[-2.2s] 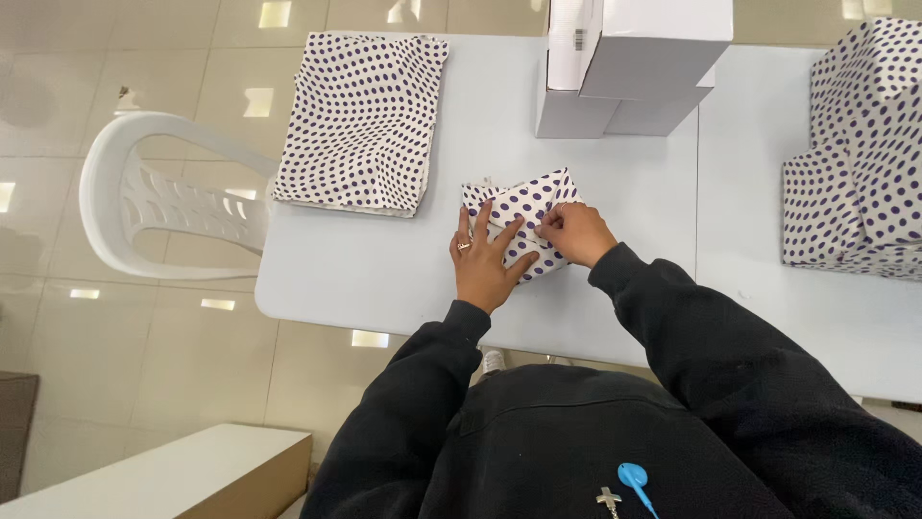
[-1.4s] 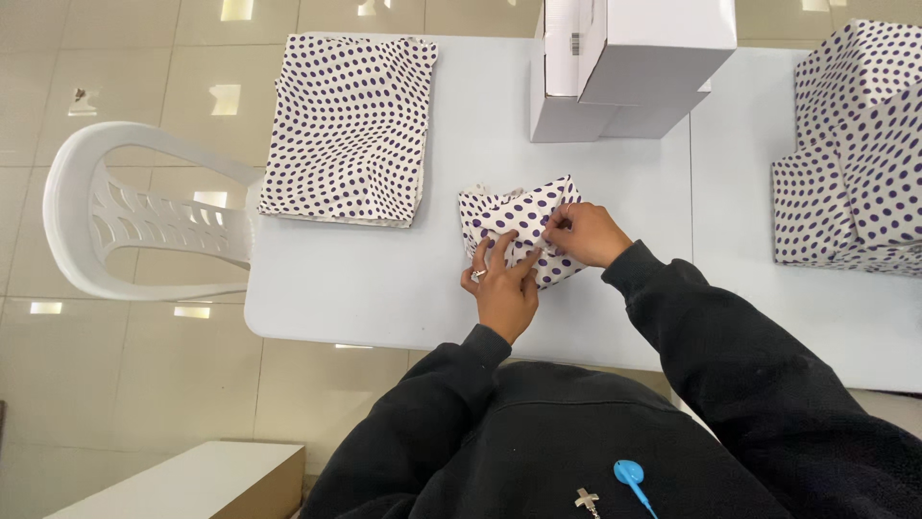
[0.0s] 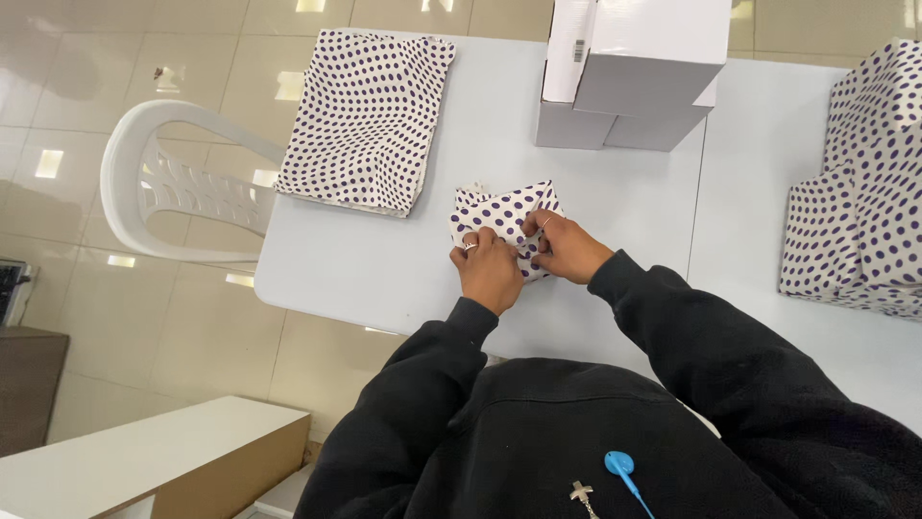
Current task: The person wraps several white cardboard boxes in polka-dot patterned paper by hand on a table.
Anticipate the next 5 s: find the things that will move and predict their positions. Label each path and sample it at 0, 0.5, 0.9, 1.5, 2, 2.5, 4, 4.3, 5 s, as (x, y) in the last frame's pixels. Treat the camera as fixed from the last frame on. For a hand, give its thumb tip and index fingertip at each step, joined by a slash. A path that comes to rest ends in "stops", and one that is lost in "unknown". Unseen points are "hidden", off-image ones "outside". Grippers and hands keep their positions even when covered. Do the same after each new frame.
polka-dot wrapping paper sheet: (507, 225) (502, 234) (499, 238) (509, 242) (511, 266) (500, 266) (451, 259) stops
white cardboard box: hidden hidden hidden hidden (521, 236) (509, 260) (509, 263) (517, 265) (771, 173)
left hand: (510, 255)/(504, 260) (499, 237)/(495, 251) (471, 186)/(474, 189) (444, 211)/(462, 243) (453, 225)/(471, 230) (495, 287)/(460, 235) (479, 258)/(468, 239) (489, 274)/(477, 237) (742, 184)/(692, 168)
right hand: (537, 260)/(528, 233) (535, 262)/(537, 242) (538, 261)/(535, 236) (574, 189)/(555, 212) (580, 260)/(572, 273) (492, 294)/(552, 261) (527, 284)/(560, 280) (527, 306)/(568, 275) (797, 210)/(832, 200)

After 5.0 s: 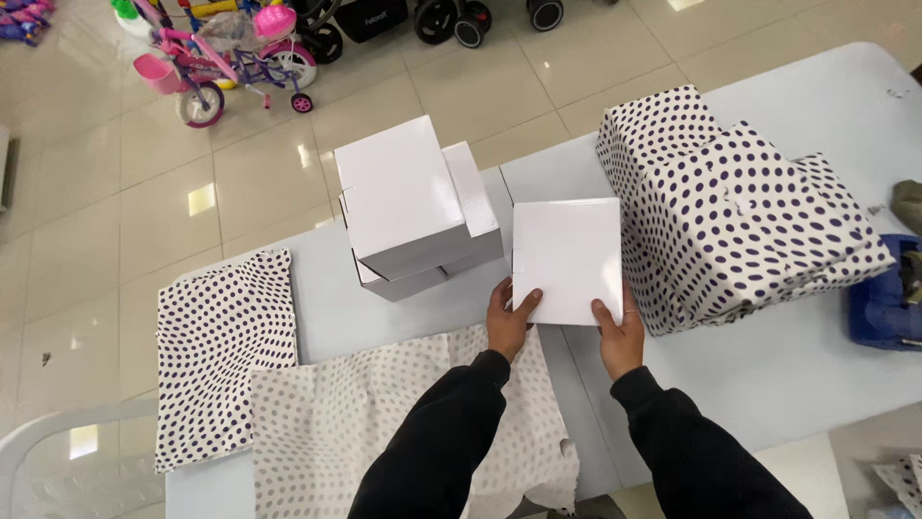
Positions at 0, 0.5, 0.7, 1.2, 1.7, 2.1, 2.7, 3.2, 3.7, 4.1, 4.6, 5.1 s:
polka-dot wrapping paper sheet: (389, 418) (389, 418) (389, 418) (423, 435) (429, 403) (434, 441) (425, 437) (438, 452) (449, 448) (451, 448) (461, 414) (462, 415)
white cardboard box: (566, 262) (547, 208) (535, 189) (529, 211) stops
left hand: (544, 289)/(511, 279) (542, 272)/(504, 256) (532, 321)/(513, 304) (494, 511)/(496, 516) outside outside outside outside outside/(287, 518) outside/(306, 516) (318, 468)/(319, 459) (343, 506)/(332, 472)
right hand: (594, 294)/(618, 269) (576, 248)/(586, 232) (566, 222)/(572, 205) (532, 332)/(494, 345) (575, 424)/(566, 402) outside (468, 461)/(475, 464) (470, 435)/(485, 431) (472, 430)/(494, 426) (459, 436)/(494, 416) (492, 440)/(518, 415) (498, 461)/(524, 442)

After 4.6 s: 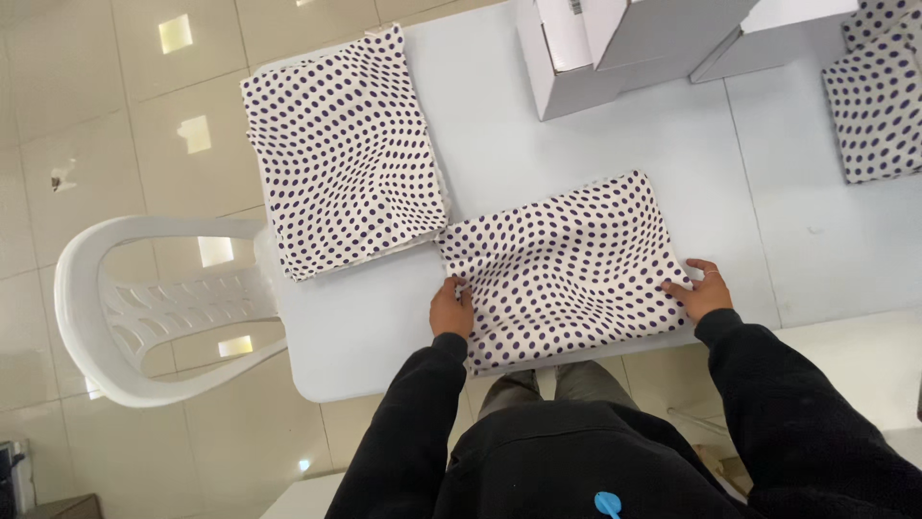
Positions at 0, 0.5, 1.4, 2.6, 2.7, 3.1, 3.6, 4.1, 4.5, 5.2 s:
polka-dot wrapping paper sheet: (562, 271) (582, 280) (598, 313) (625, 270) (622, 273) (626, 294) (633, 279) (620, 283) (602, 295) (619, 287)
left hand: (466, 292)/(464, 284) (517, 324)/(495, 294) (507, 362)/(489, 312) (510, 333)/(476, 320) (512, 343)/(483, 329) (499, 351)/(477, 344) (508, 358)/(479, 332) (496, 369)/(467, 345) (492, 378)/(468, 359) (507, 376)/(484, 353)
right hand: (663, 282)/(689, 262) (680, 300)/(707, 286) (691, 316)/(700, 303) (719, 308)/(734, 282) (720, 310)/(732, 289) (725, 345)/(725, 335) (733, 342)/(737, 313) (734, 341)/(724, 326) (709, 341)/(706, 348) (719, 328)/(716, 329)

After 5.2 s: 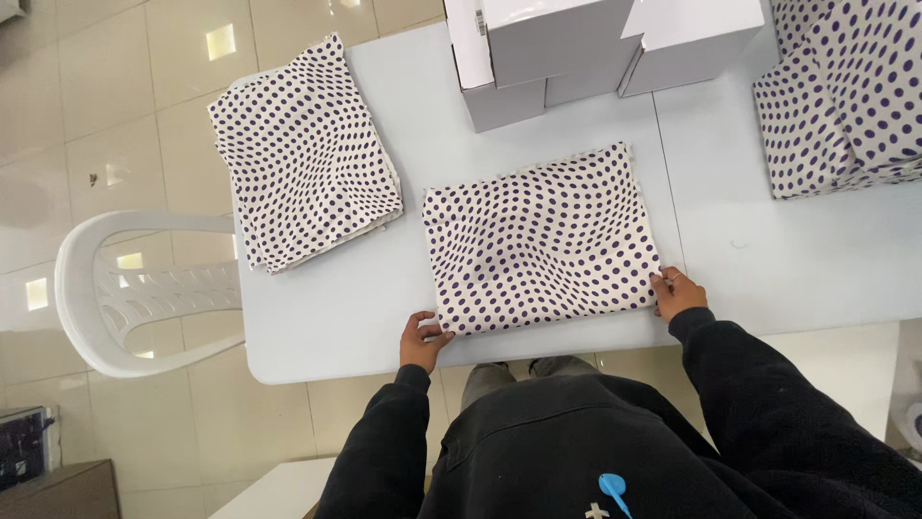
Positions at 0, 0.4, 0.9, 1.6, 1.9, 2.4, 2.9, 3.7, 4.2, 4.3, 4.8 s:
left hand: (455, 335)/(434, 316) (449, 328)/(435, 317) (446, 340)/(435, 331) (493, 357)/(491, 318) (512, 372)/(501, 319) (515, 373)/(504, 319) (510, 302)/(508, 282) (506, 256)/(492, 205) (579, 293)/(568, 230) (575, 311)/(565, 251) (497, 332)/(490, 284)
right hand: (653, 277)/(655, 279) (657, 278)/(655, 281) (653, 285)/(650, 291) (651, 286)/(654, 291) (659, 276)/(673, 256) (518, 303)/(540, 268) (534, 278)/(557, 241) (577, 199)/(606, 167) (558, 249)/(558, 216) (555, 269)/(551, 238) (612, 272)/(637, 238)

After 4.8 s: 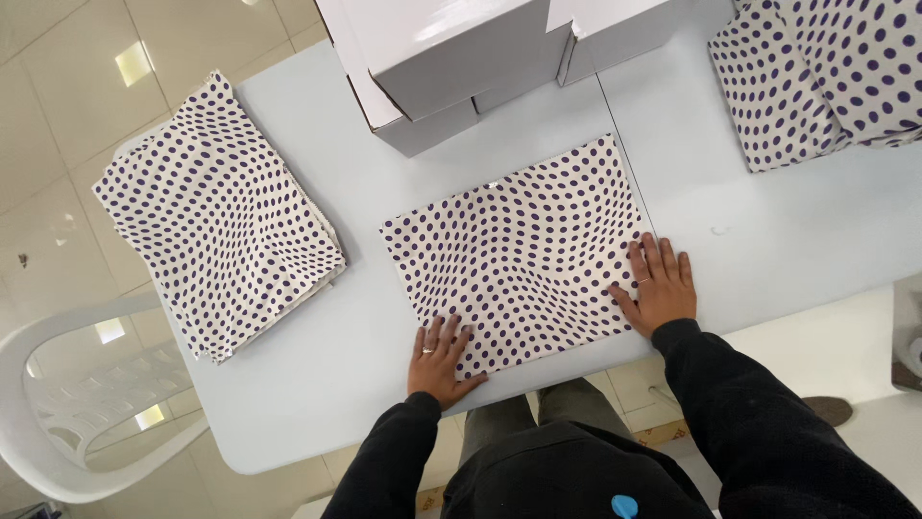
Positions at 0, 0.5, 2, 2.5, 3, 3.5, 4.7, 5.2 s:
polka-dot wrapping paper sheet: (519, 259) (537, 284) (221, 210) stops
box wrapped in polka-dot paper: (860, 69) (860, 69) (860, 69) (860, 69) outside outside (552, 316) (553, 314)
left hand: (491, 378)/(472, 324) (459, 324)/(425, 319) (378, 282)/(388, 284) (618, 135)/(606, 133) outside outside (525, 326)/(502, 307) (534, 302)/(519, 301)
right hand: (609, 287)/(630, 241) (644, 299)/(688, 261) (614, 299)/(616, 297) (822, 188)/(807, 179) outside outside (593, 347)/(588, 258) (598, 346)/(584, 258)

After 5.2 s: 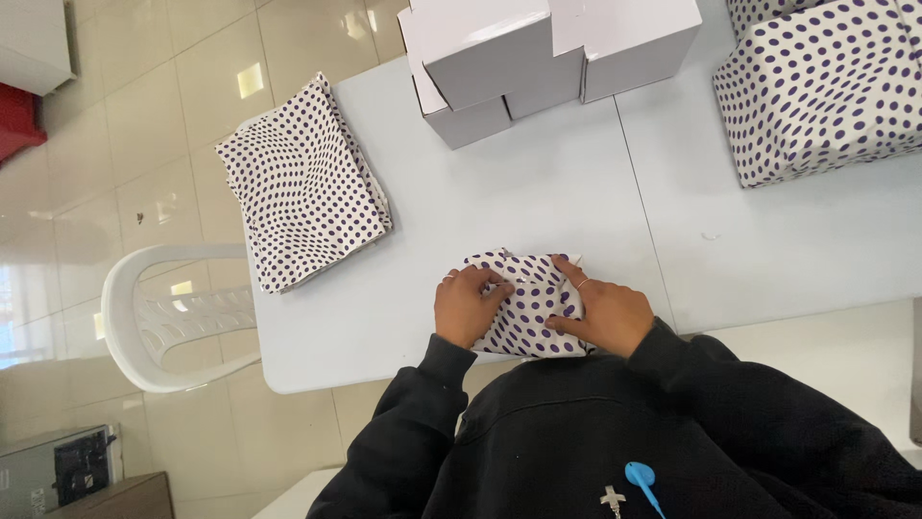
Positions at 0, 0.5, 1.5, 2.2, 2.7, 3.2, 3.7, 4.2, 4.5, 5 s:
box wrapped in polka-dot paper: (527, 303) (526, 303) (525, 306) (484, 300) (465, 297) (451, 293) stops
left hand: (510, 284)/(501, 284) (511, 288)/(504, 289) (429, 281)/(445, 292) (438, 277)/(445, 279) (456, 285)/(445, 253) (516, 290)/(487, 254) (530, 311)/(515, 276) (526, 306)/(516, 274) (522, 313)/(514, 275) (515, 318)/(514, 275)
right hand: (547, 324)/(556, 257) (548, 323)/(557, 258) (594, 241)/(592, 243) (521, 324)/(519, 294) (501, 375)/(494, 360) (535, 262)/(513, 259) (521, 293)/(520, 288) (523, 297)/(520, 289) (516, 300)/(519, 294) (523, 309)/(522, 290)

